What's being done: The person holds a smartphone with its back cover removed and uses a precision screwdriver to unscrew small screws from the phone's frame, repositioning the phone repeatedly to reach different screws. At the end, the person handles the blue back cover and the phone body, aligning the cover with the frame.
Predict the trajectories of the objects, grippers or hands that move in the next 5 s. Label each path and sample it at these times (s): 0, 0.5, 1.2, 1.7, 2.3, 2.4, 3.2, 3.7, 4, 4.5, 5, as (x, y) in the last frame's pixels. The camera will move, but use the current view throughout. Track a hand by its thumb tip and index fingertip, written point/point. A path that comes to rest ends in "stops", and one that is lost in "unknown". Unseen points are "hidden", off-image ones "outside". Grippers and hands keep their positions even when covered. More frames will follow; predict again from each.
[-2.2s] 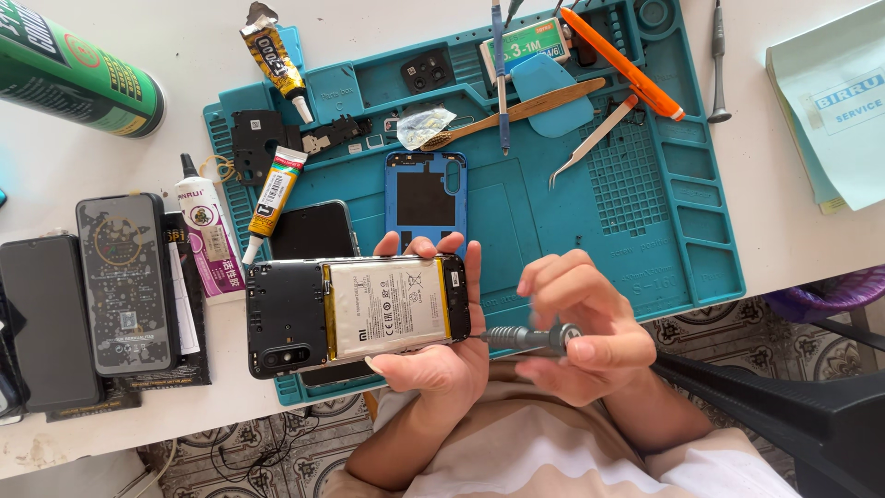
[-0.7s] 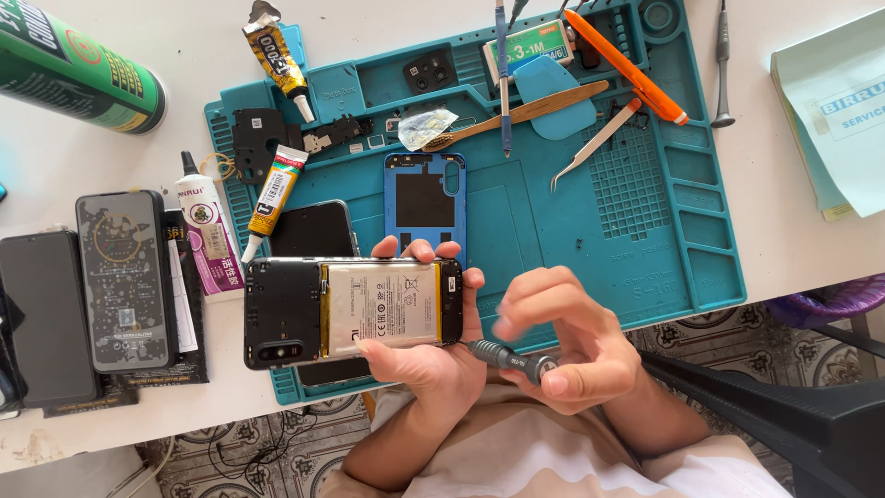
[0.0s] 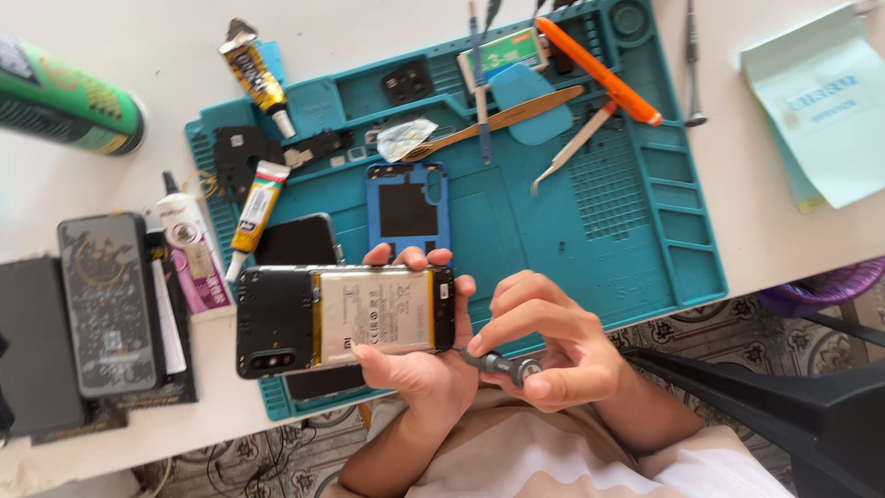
opened smartphone with exposed battery: (346, 318) (360, 309) (360, 307) (372, 303) (378, 314) (379, 313) (414, 294) stops
gray precision screwdriver with ribbed grip: (498, 365) (623, 228) (606, 225) (584, 271) (578, 269) (577, 268) (610, 252) (602, 253) (601, 253) (607, 256) (608, 258)
left hand: (358, 352)/(384, 253) (450, 313)/(404, 248) (446, 314)/(404, 248) (399, 326)/(418, 254) (406, 349)/(439, 262) (408, 349)/(441, 262) (473, 336)/(489, 266) (475, 335)/(490, 262) (476, 334)/(486, 260) (478, 338)/(485, 258) (478, 344)/(474, 255)
right hand: (491, 386)/(509, 386) (609, 239)/(678, 215) (597, 237)/(650, 212) (595, 280)/(656, 253) (587, 274)/(650, 249) (584, 274)/(648, 247) (628, 260)/(686, 240) (621, 261)/(682, 241) (619, 261)/(680, 243) (620, 264)/(691, 257) (620, 267)/(691, 260)

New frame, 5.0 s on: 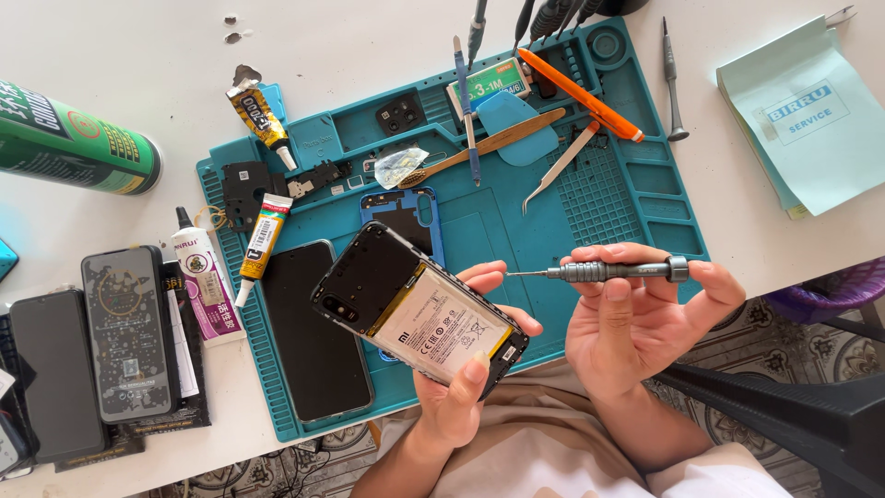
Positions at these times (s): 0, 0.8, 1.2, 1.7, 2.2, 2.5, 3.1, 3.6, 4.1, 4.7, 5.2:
opened smartphone with exposed battery: (419, 308) (418, 309) (420, 310) (420, 310) (419, 312) (420, 311) (422, 311) (422, 311) (381, 346) stops
gray precision screwdriver with ribbed grip: (606, 271) (602, 272) (601, 273) (601, 273) (598, 274) (598, 274) (602, 273) (596, 268) (574, 313) (557, 312) (533, 310)
left hand: (478, 360)/(474, 273) (484, 357)/(480, 272) (484, 355)/(472, 271) (485, 356)/(474, 269) (485, 360)/(468, 270) (487, 358)/(465, 269) (489, 362)/(470, 269) (491, 359)/(469, 267) (425, 370)/(423, 269) (430, 368)/(428, 270) (432, 357)/(415, 268)
right hand: (617, 280)/(687, 269) (612, 282)/(683, 270) (607, 281)/(680, 270) (609, 281)/(683, 271) (607, 282)/(680, 270) (609, 284)/(681, 272) (608, 283)/(681, 273) (600, 280)/(677, 271) (576, 315)/(653, 311) (559, 316)/(630, 308) (521, 323)/(591, 302)

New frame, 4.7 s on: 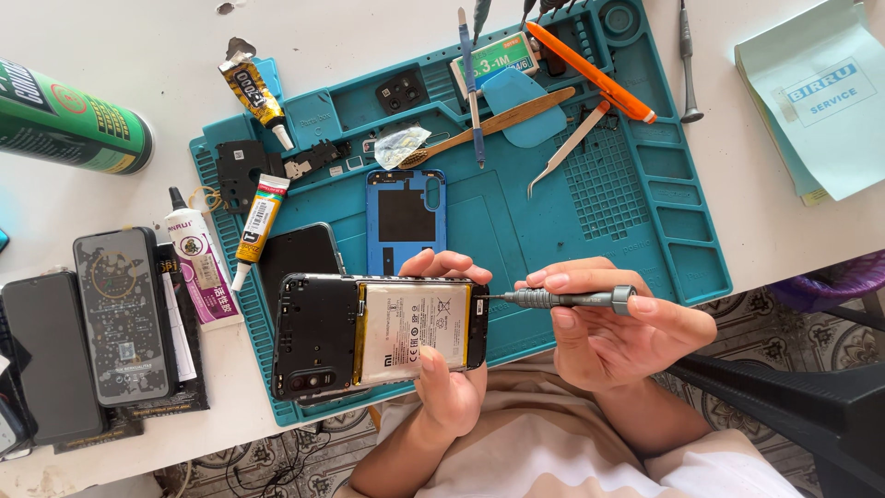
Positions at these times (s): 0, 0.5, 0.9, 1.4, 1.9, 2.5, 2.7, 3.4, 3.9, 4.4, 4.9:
gray precision screwdriver with ribbed grip: (560, 299) (536, 297) (534, 292) (533, 294) (538, 293) (540, 294) (534, 301) (530, 304) (531, 300) (529, 297) (659, 231)
left hand: (431, 354)/(429, 255) (433, 343)/(416, 253) (439, 335)/(417, 254) (438, 333)/(420, 255) (439, 338)/(426, 256) (444, 338)/(436, 261) (440, 339)/(432, 262) (437, 335)/(429, 261) (438, 335)/(428, 260) (435, 335)/(425, 260) (468, 341)/(442, 263)
right hand: (562, 303)/(636, 296) (523, 309)/(596, 289) (517, 309)/(597, 281) (526, 312)/(592, 292) (520, 310)/(605, 286) (516, 312)/(602, 286) (515, 318)/(587, 294) (513, 312)/(582, 301) (511, 321)/(578, 300) (517, 311)/(590, 285) (656, 234)/(744, 214)

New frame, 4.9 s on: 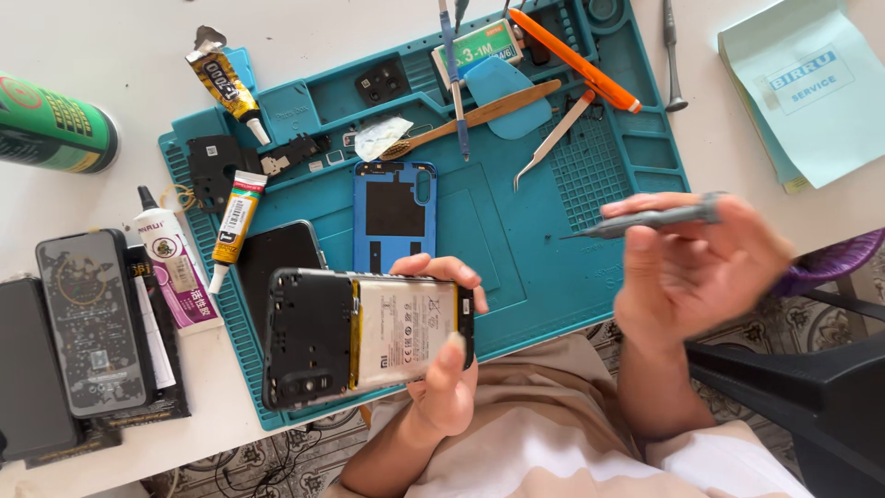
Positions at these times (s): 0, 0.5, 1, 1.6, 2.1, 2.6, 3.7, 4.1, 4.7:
opened smartphone with exposed battery: (371, 335) (396, 346) (386, 337) (364, 340) (368, 340) (366, 332) (362, 327) (382, 309) (448, 304)
gray precision screwdriver with ribbed grip: (644, 221) (576, 268) (583, 276) (587, 303) (648, 240) (664, 247) (634, 255) (645, 255) (644, 254)
left hand: (456, 337)/(428, 258) (503, 343)/(447, 271) (496, 342)/(437, 270) (392, 380)/(399, 265) (462, 316)/(405, 262) (462, 316)/(405, 262) (458, 318)/(403, 259) (477, 321)/(458, 268) (530, 335)/(515, 282)
right hand: (642, 224)/(728, 202) (542, 290)/(538, 258) (556, 287)/(551, 299) (543, 301)/(540, 282) (603, 230)/(612, 225) (624, 231)/(629, 211) (632, 250)/(596, 240) (654, 263)/(622, 233) (659, 272)/(624, 237)

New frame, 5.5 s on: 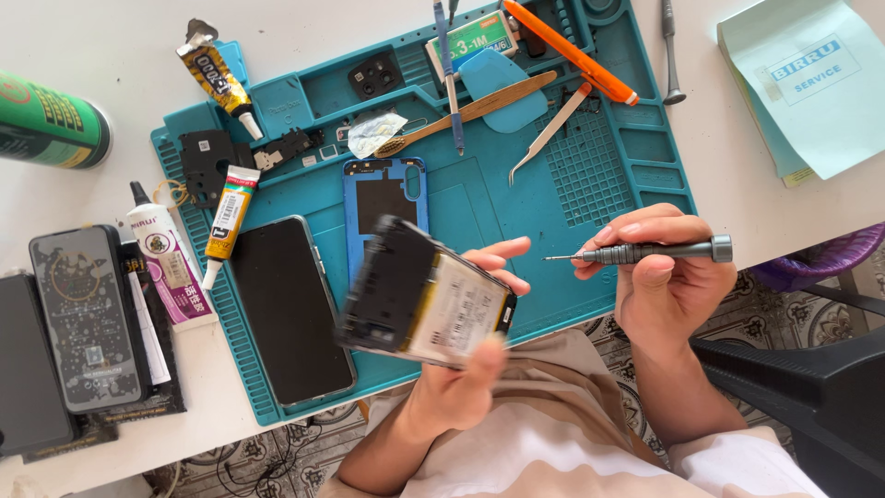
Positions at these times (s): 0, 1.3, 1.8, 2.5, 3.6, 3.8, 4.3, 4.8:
opened smartphone with exposed battery: (426, 297) (368, 306) (370, 313) (372, 311) (362, 310) (362, 308) (355, 309) (397, 278)
gray precision screwdriver with ribbed grip: (644, 252) (568, 321) (593, 324) (561, 314) (517, 317) (517, 317) (510, 331) (523, 298)
left hand: (499, 338)/(494, 268) (391, 337)/(422, 247) (414, 335)/(418, 245) (418, 331)/(421, 242) (403, 332)/(411, 248) (396, 332)/(413, 246) (316, 369)/(401, 254) (354, 324)/(431, 230)
right hand: (656, 272)/(632, 233) (538, 338)/(632, 314) (568, 332)/(678, 331) (548, 322)/(631, 312) (496, 345)/(573, 313) (501, 338)/(581, 316) (499, 354)/(564, 335) (497, 310)/(565, 292)

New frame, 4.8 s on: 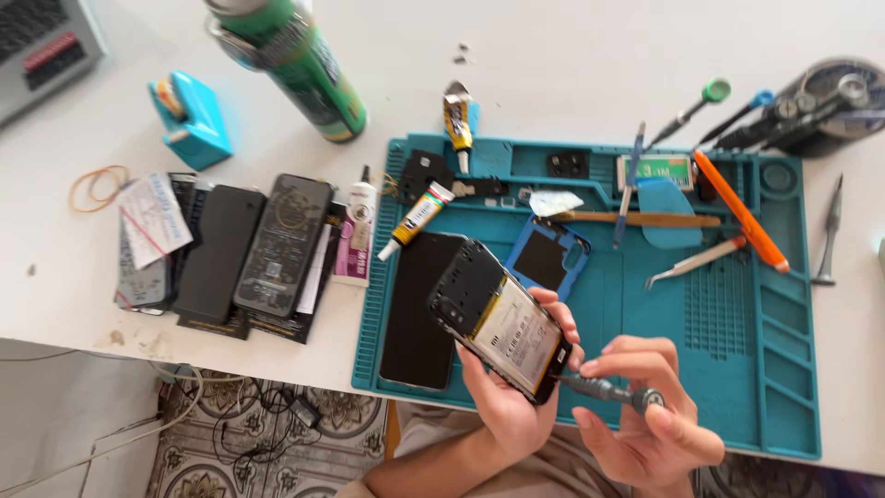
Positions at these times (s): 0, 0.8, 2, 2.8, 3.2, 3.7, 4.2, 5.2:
opened smartphone with exposed battery: (501, 322) (524, 306) (481, 320) (480, 321) (555, 343) (583, 357) (536, 319) (543, 315)
gray precision screwdriver with ribbed grip: (608, 391) (627, 354) (781, 357) (707, 328) (736, 349) (725, 373) (694, 386) (659, 428)
left hand: (451, 342)/(544, 297) (480, 318)/(561, 284) (437, 344)/(533, 303) (435, 337)/(539, 295) (498, 333)/(599, 328) (523, 340)/(616, 344) (483, 320)/(557, 287) (492, 322)/(564, 286)
right hand: (572, 394)/(661, 401) (609, 366)/(683, 349) (735, 351)/(867, 364) (686, 334)/(771, 308) (732, 357)/(825, 350) (733, 379)/(805, 378) (700, 379)/(788, 387) (641, 438)/(690, 415)

